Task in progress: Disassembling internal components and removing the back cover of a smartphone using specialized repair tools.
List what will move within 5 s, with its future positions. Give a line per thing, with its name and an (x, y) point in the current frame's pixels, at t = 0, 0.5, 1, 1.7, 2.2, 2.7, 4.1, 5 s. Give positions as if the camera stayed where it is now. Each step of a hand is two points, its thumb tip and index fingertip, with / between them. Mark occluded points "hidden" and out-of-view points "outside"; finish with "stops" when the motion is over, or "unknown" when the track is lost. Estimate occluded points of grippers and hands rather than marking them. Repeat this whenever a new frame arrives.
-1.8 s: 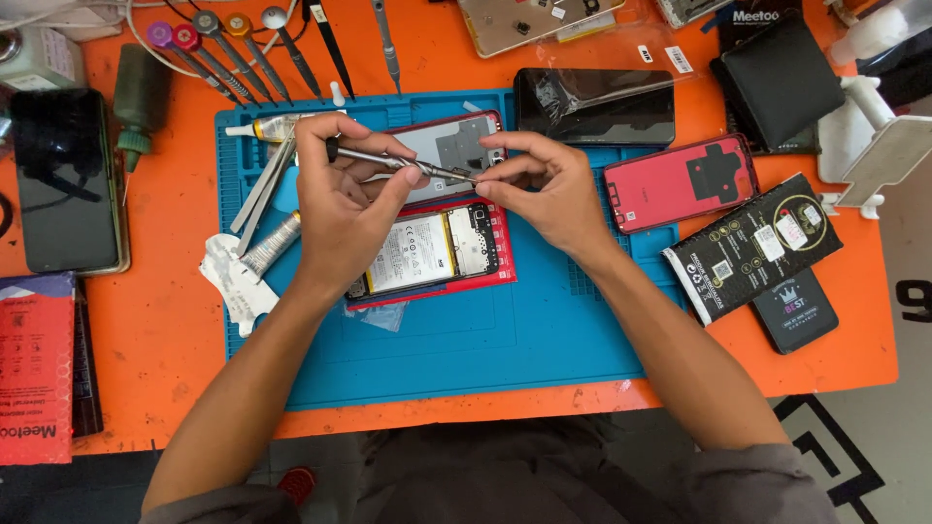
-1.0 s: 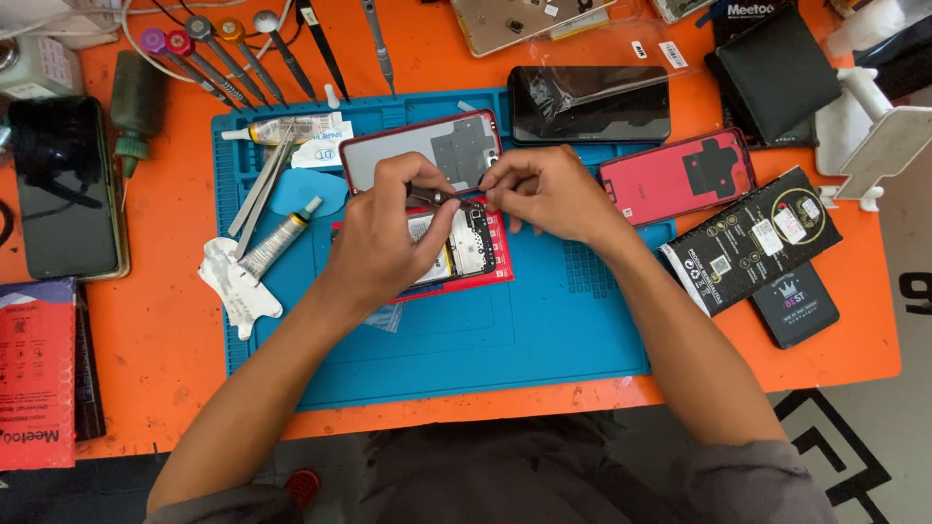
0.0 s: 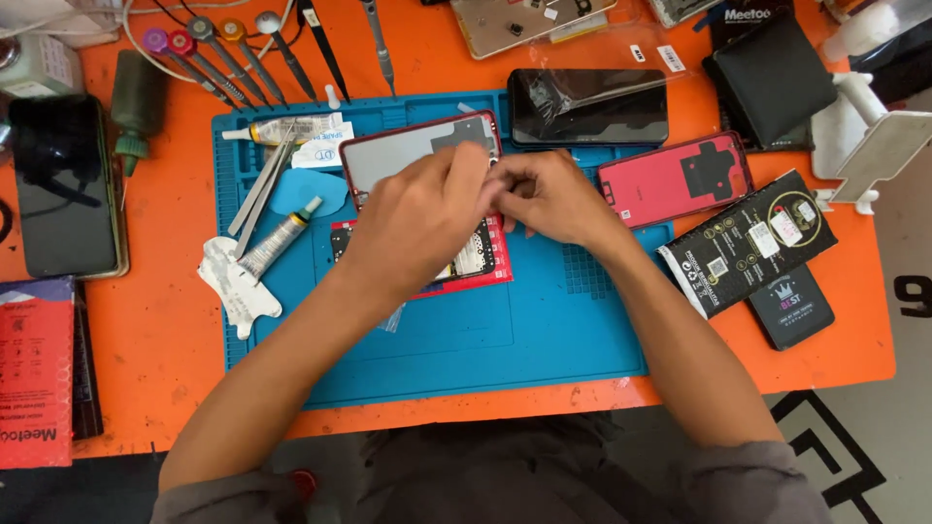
silver precision screwdriver: hidden hidden (344, 131) (389, 162) (371, 161) (325, 136) (384, 175) (389, 177)
left hand: (492, 174)/(470, 183) (498, 197)/(501, 191) (369, 135)/(319, 95) (406, 172)/(377, 128) (388, 164)/(345, 123) (340, 134)/(282, 89) (409, 174)/(355, 119) (407, 177)/(357, 122)
right hand: (490, 196)/(479, 192) (495, 197)/(488, 202) (481, 195)/(481, 179) (478, 205)/(482, 191) (480, 203)/(482, 192) (484, 179)/(480, 119) (460, 204)/(448, 202) (462, 201)/(451, 203)

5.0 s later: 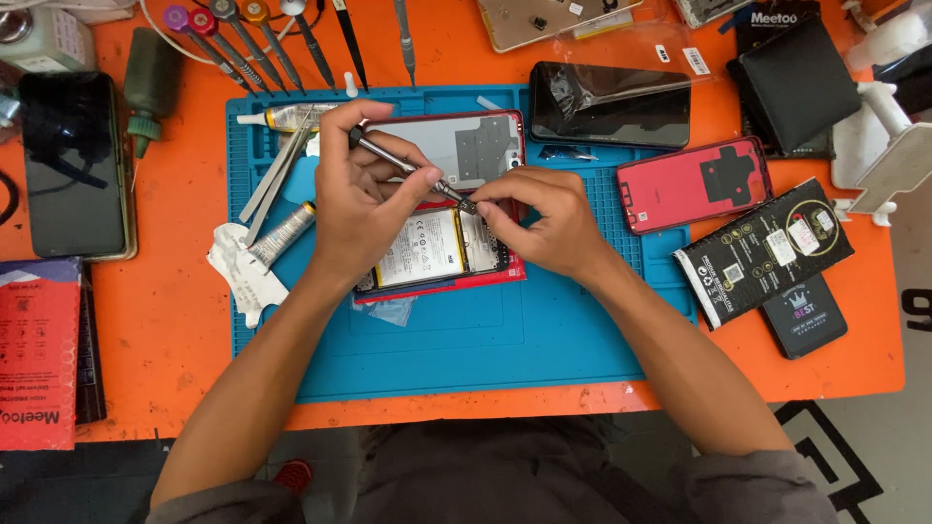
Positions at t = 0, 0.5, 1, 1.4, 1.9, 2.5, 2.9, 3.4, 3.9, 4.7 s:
silver precision screwdriver: (411, 169) (412, 171) (413, 172) (415, 172) (411, 170) (410, 170) (386, 156) (397, 156) (399, 159) (459, 242)
small metal bracket: (469, 208) (469, 208) (469, 208) hidden hidden hidden (453, 188) (459, 174) (467, 178) hidden
left hand: (429, 170)/(381, 111) (436, 174)/(389, 116) (434, 174)/(391, 118) (436, 176)/(394, 120) (435, 171)/(393, 118) (434, 170)/(389, 126) (414, 153)/(361, 113) (414, 154)/(357, 117) (420, 161)/(364, 121) (489, 243)/(487, 202)
right hand: (483, 197)/(472, 198) (479, 203)/(470, 202) (485, 197)/(471, 201) (477, 202)/(468, 205) (478, 206)/(468, 205) (474, 196)/(470, 204) (522, 174)/(520, 194) (489, 185)/(495, 178) (488, 189)/(492, 179) (486, 213)/(484, 207)

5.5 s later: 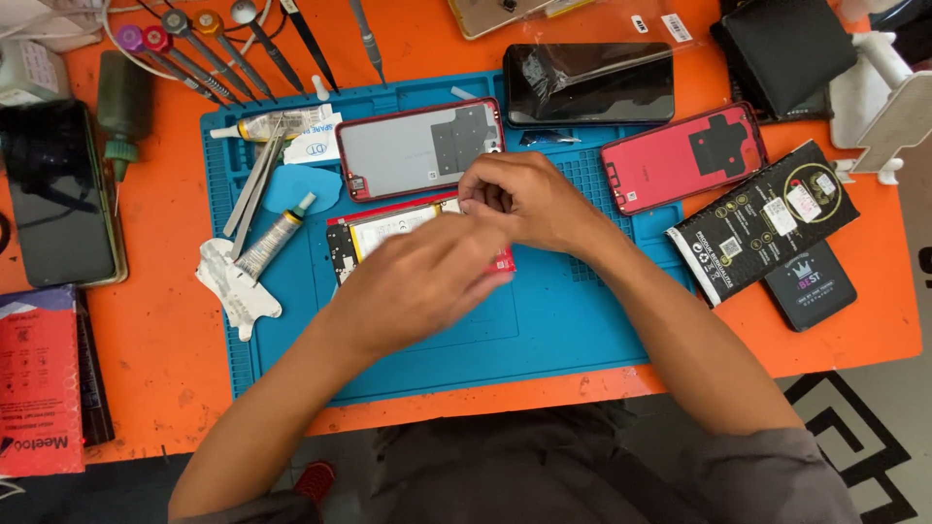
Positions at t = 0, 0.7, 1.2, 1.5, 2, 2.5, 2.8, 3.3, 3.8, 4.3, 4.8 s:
silver precision screwdriver: hidden hidden hidden hidden hidden hidden hidden (435, 227) (438, 233) (432, 247) hidden
left hand: (504, 272)/(517, 238) (496, 272)/(515, 248) (497, 255)/(486, 232) (488, 251)/(482, 236) (497, 251)/(479, 242) (463, 255)/(479, 234) (488, 261)/(475, 237) (461, 230)/(441, 207) (466, 235)/(445, 213) (471, 251)/(482, 227) (485, 254)/(469, 235)
right hand: (464, 207)/(467, 203) (466, 204)/(469, 202) (456, 210)/(465, 203) (460, 209)/(467, 201) (465, 204)/(466, 200) (463, 206)/(465, 201) (466, 196)/(467, 199) (481, 212)/(474, 213) (500, 240)/(485, 242) (500, 238)/(486, 240) (504, 256)/(489, 254)

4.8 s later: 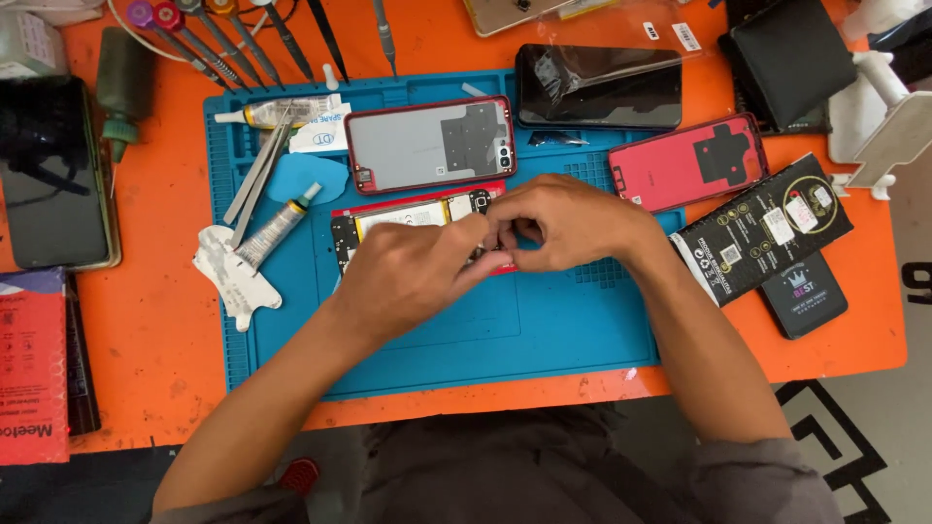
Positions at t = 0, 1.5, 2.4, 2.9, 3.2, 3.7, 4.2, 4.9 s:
silver precision screwdriver: hidden (360, 125) (402, 171) stops
red Oppo back cover with grey inside: (430, 146) (430, 146) (429, 113) (405, 122) (409, 128) (418, 132) (413, 118) (366, 112)
SIM card tray: hidden hidden hidden (397, 124) (399, 125) (403, 128) (397, 120) (356, 115)
left hand: (495, 253)/(482, 233) (369, 131)/(342, 139) (384, 150)/(366, 105) (347, 118)/(338, 104) (344, 121)/(343, 106) (350, 124)/(350, 104) (338, 118)/(343, 95) (293, 107)/(290, 83)
right hand: (510, 257)/(495, 253) (507, 176)/(513, 179) (545, 152)/(544, 160) (495, 194)/(480, 130) (492, 214)/(480, 135) (502, 207)/(485, 162) (493, 193)/(474, 153) (519, 214)/(514, 201)

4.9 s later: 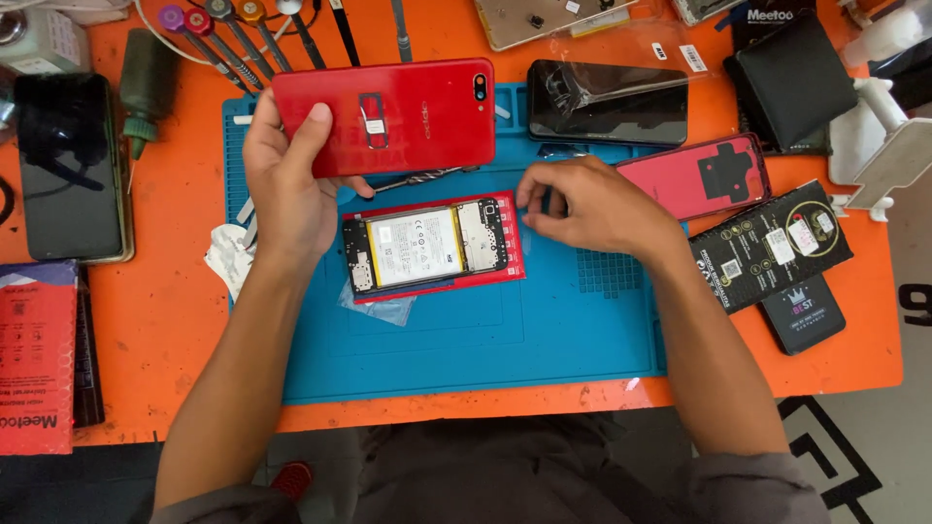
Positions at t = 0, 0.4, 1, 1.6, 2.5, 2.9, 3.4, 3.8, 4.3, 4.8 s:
red Oppo back cover with grey inside: (384, 118) (399, 130) (413, 138) (467, 178) (462, 180) (467, 182) (462, 180) (541, 120) (506, 161) (468, 194)
SIM card tray: (374, 121) (391, 132) (403, 140) (464, 169) (464, 171) (467, 168) (464, 170) (544, 111) (506, 152) (466, 182)
left hand: (314, 112)/(311, 88) (334, 120)/(332, 95) (348, 128)/(346, 96) (444, 177)/(444, 147) (464, 191)/(465, 175) (463, 191)/(466, 172) (463, 190)/(465, 174) (339, 120)/(362, 112) (379, 143)/(390, 133) (468, 204)/(452, 188)
right hand: (528, 222)/(523, 209) (532, 241)/(528, 230) (539, 214)/(546, 207) (485, 197)/(469, 162) (475, 215)/(461, 166) (477, 213)/(462, 164) (468, 217)/(458, 166) (562, 149)/(552, 114) (513, 196)/(507, 136) (475, 223)/(457, 168)

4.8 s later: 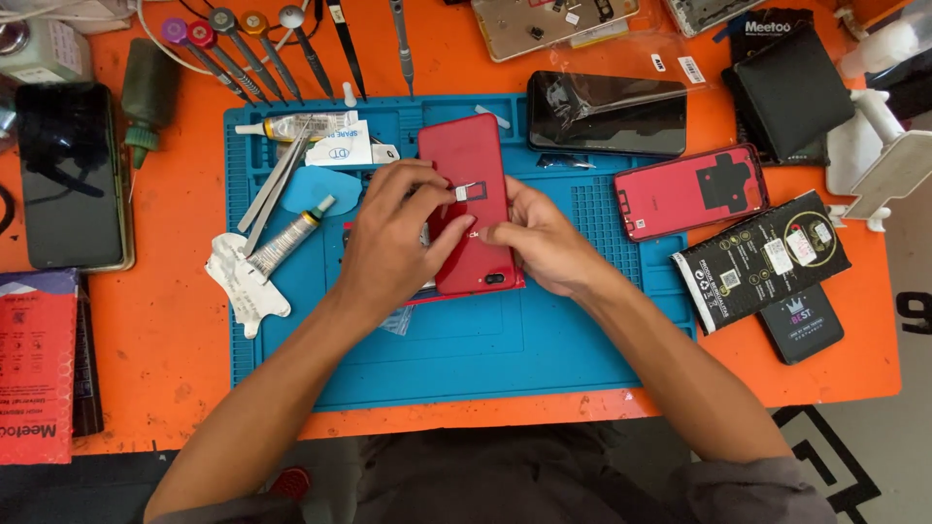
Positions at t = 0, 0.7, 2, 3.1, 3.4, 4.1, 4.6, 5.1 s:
red Oppo back cover with grey inside: (467, 204) (461, 201) (462, 207) (470, 230) (470, 239) (484, 276) stops
SIM card tray: (466, 192) (458, 189) (457, 199) (438, 204) (418, 195) (411, 154) (436, 190) (468, 203)
left hand: (468, 214)/(452, 199) (453, 215)/(455, 210) (458, 226)/(453, 210) (414, 195)/(413, 204) (390, 190)/(391, 199) (399, 151)/(396, 157) (430, 181)/(417, 168) (459, 199)/(454, 183)
right hand: (475, 232)/(457, 177) (470, 246)/(455, 175) (483, 244)/(451, 185) (475, 240)/(444, 211) (483, 244)/(450, 217) (507, 282)/(460, 265) (474, 220)/(463, 189) (475, 207)/(463, 192)

